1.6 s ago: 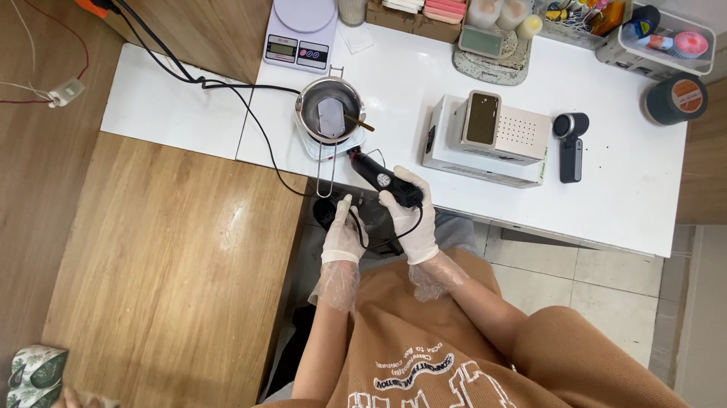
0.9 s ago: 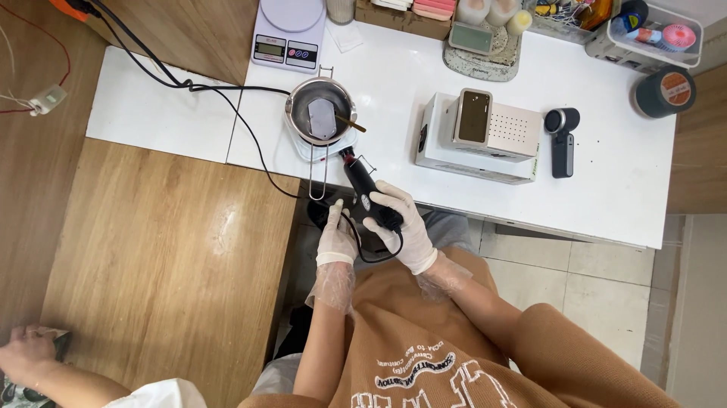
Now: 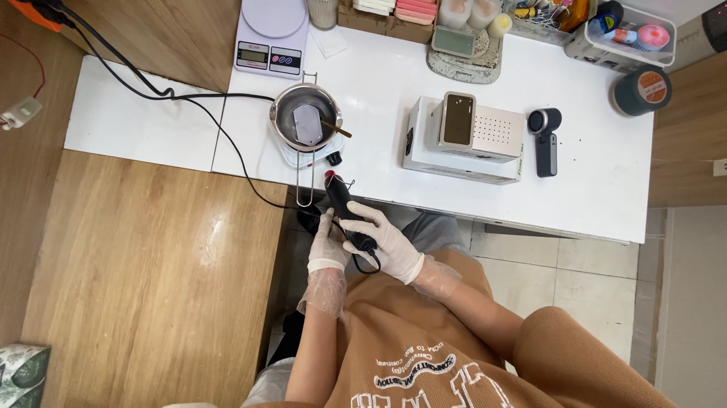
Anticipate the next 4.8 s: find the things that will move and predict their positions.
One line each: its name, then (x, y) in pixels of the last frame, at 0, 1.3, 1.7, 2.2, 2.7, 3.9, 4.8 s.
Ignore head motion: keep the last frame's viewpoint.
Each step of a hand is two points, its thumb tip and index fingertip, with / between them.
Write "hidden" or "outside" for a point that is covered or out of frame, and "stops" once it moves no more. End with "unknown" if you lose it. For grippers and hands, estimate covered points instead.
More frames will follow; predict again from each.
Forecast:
black heat gun with red nozzle: (346, 212) (282, 270) (179, 279) (182, 255) (193, 261) stops
white tissue: (331, 42) (331, 42) (331, 42) (331, 42) (324, 38) (322, 58) (347, 190)
left hand: (324, 217)/(331, 210) (268, 265)/(275, 256) (204, 270)/(170, 284) (219, 247)/(175, 262) (281, 168)/(243, 156) (306, 171)/(311, 180) (312, 173)/(318, 184)
right hand: (348, 246)/(348, 221) (332, 288)/(300, 268) (372, 132)/(364, 120) (323, 17)/(350, 19) (327, 29)/(329, 35) (322, 56)/(319, 53) (350, 188)/(344, 184)

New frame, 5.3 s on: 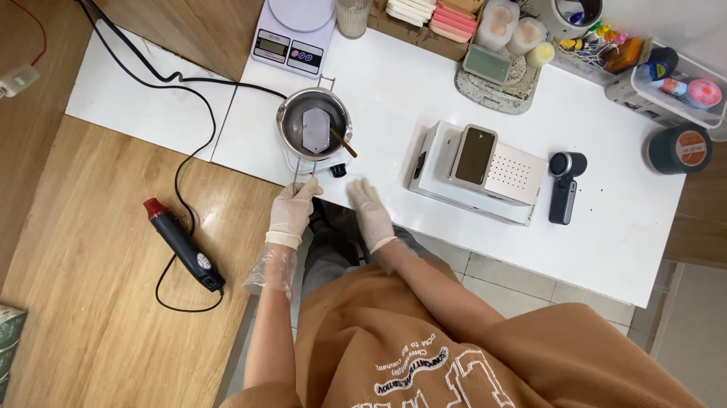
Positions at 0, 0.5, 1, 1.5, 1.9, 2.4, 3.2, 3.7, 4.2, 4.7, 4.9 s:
steel melting pot with wax and spoon: (314, 124) (315, 127) (312, 123) (312, 123) (312, 123) (314, 122) (265, 88) (280, 105) (296, 116) stops
white tissue: (353, 193) (326, 229) (348, 180) (334, 179) (331, 177) (333, 180) (333, 180) (335, 183) (326, 170) (332, 172) (337, 181)
left hand: (315, 184)/(318, 196) (315, 184)/(318, 197) (316, 179)/(320, 193) (317, 179)/(320, 193) (317, 179)/(320, 194) (319, 178)/(319, 194) (273, 166)/(275, 190) (283, 175)/(285, 198) (296, 176)/(297, 197) stops
right hand: (357, 201)/(347, 180) (330, 222)/(323, 218) (364, 165)/(349, 164) (333, 171)/(339, 170) (324, 170)/(330, 176) (330, 169)/(338, 180) (324, 180)/(338, 180) (329, 183)/(335, 186) (314, 170)/(327, 177) (327, 175)/(337, 176) (335, 185)/(348, 180)

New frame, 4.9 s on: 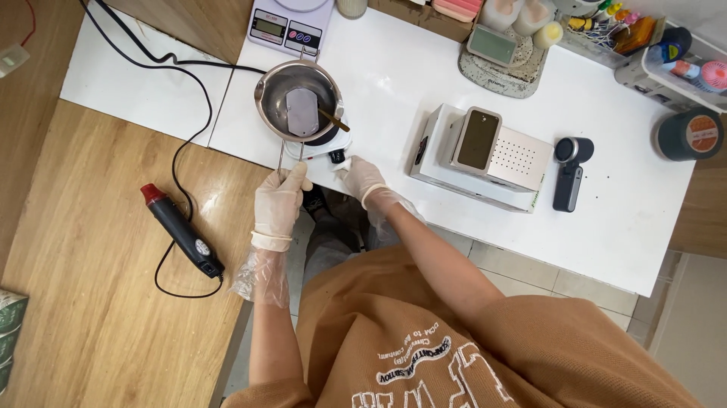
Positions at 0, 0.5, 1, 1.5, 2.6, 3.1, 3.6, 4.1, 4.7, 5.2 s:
steel melting pot with wax and spoon: (298, 101) (301, 112) (303, 109) (308, 107) (302, 106) (304, 103) (306, 110) (331, 106) stops
white tissue: (342, 165) (352, 152) (342, 163) (350, 122) (339, 138) (341, 135) (338, 83) (331, 69) (345, 66) (345, 58)
left hand: (303, 165)/(305, 187) (307, 168)/(309, 188) (308, 168)/(310, 187) (311, 167)/(311, 186) (309, 164)/(311, 183) (308, 166)/(312, 173) (308, 173)/(318, 185) (312, 179)/(315, 177) (350, 158)/(369, 154) (339, 162)/(363, 156)
right hand: (339, 170)/(352, 164) (351, 160)/(360, 153) (344, 170)/(341, 162) (354, 139)/(344, 122) (352, 153)/(333, 137) (355, 154)/(335, 135) (347, 97)/(343, 72) (345, 81)/(332, 78) (357, 72)/(347, 67) (357, 70)/(350, 66)

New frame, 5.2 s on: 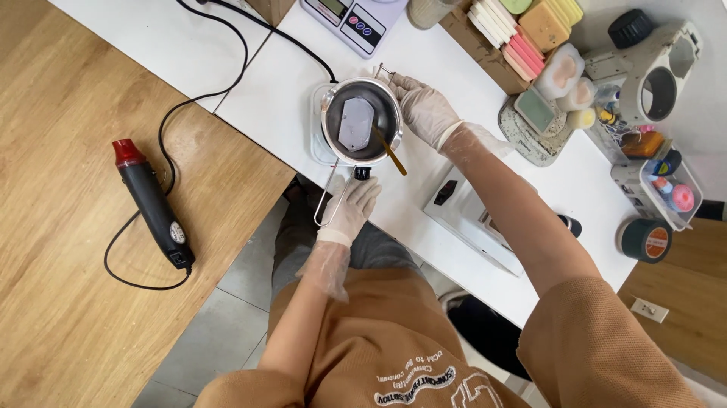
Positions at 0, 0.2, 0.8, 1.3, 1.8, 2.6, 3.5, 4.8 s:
steel melting pot with wax and spoon: (361, 121) (361, 121) (326, 193) (261, 207) (275, 146) (357, 136) (345, 131) (345, 143)
white tissue: (384, 76) (372, 79) (322, 94) (307, 97) (384, 103) hidden (287, 131) (373, 184)
left hand: (339, 179)/(364, 180) (298, 189)/(349, 195) (291, 257)/(309, 278) (243, 282)/(272, 294) (264, 217)/(290, 233) (344, 192)/(352, 196) (318, 193)/(329, 201) (317, 191)/(325, 205)
right hand: (392, 94)/(384, 85) (398, 99)/(376, 83) (357, 87)/(321, 88) (340, 96)/(312, 125) (406, 129)/(382, 113) (345, 206)/(344, 188) (274, 155)/(278, 140) (376, 208)/(370, 177)

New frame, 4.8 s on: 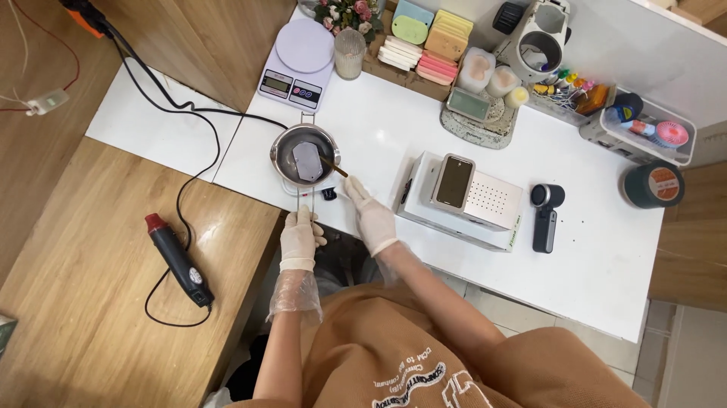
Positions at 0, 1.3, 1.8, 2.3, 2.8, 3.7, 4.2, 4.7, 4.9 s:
white tissue: (348, 188) (368, 224) (353, 220) (358, 207) (416, 171) (404, 135) (452, 104) (468, 109) (476, 100)
left hand: (302, 207)/(315, 218) (295, 273)/(267, 258) unknown
right hand: (358, 208)/(342, 182) (384, 223)/(381, 224) (370, 217)/(368, 224) (379, 209)/(374, 214) (442, 176)/(429, 179) (418, 148)/(420, 133) (458, 128)/(465, 118) (454, 124)/(481, 90) (484, 127)/(481, 119)

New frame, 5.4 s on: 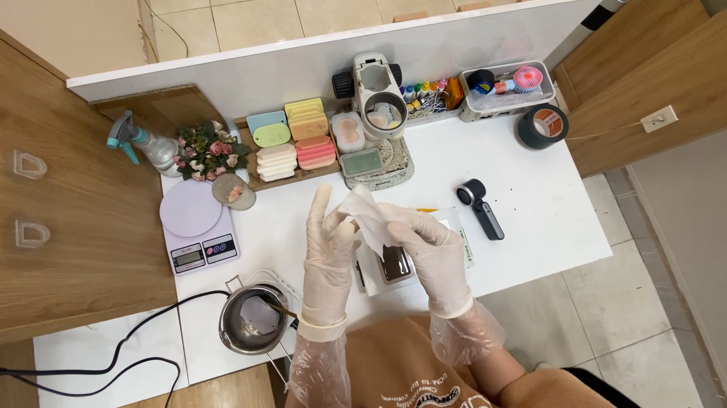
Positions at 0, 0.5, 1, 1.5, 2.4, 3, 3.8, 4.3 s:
white tissue: (366, 218) (380, 214) (371, 230) (368, 211) (359, 220) (370, 246) (379, 221) (346, 223)
left hand: (350, 228)/(326, 190) (338, 218)/(351, 189) (360, 231)/(342, 174) (361, 213)/(359, 189) (339, 196)/(339, 183) (336, 226)/(353, 194) (364, 225)/(336, 181) (323, 221)/(311, 191)
right hand: (395, 225)/(390, 210) (423, 207)/(410, 203) (404, 218)/(402, 216) (391, 194)/(393, 171) (370, 217)/(365, 190) (395, 253)/(382, 246) (377, 221)/(381, 216) (355, 220)/(354, 201)

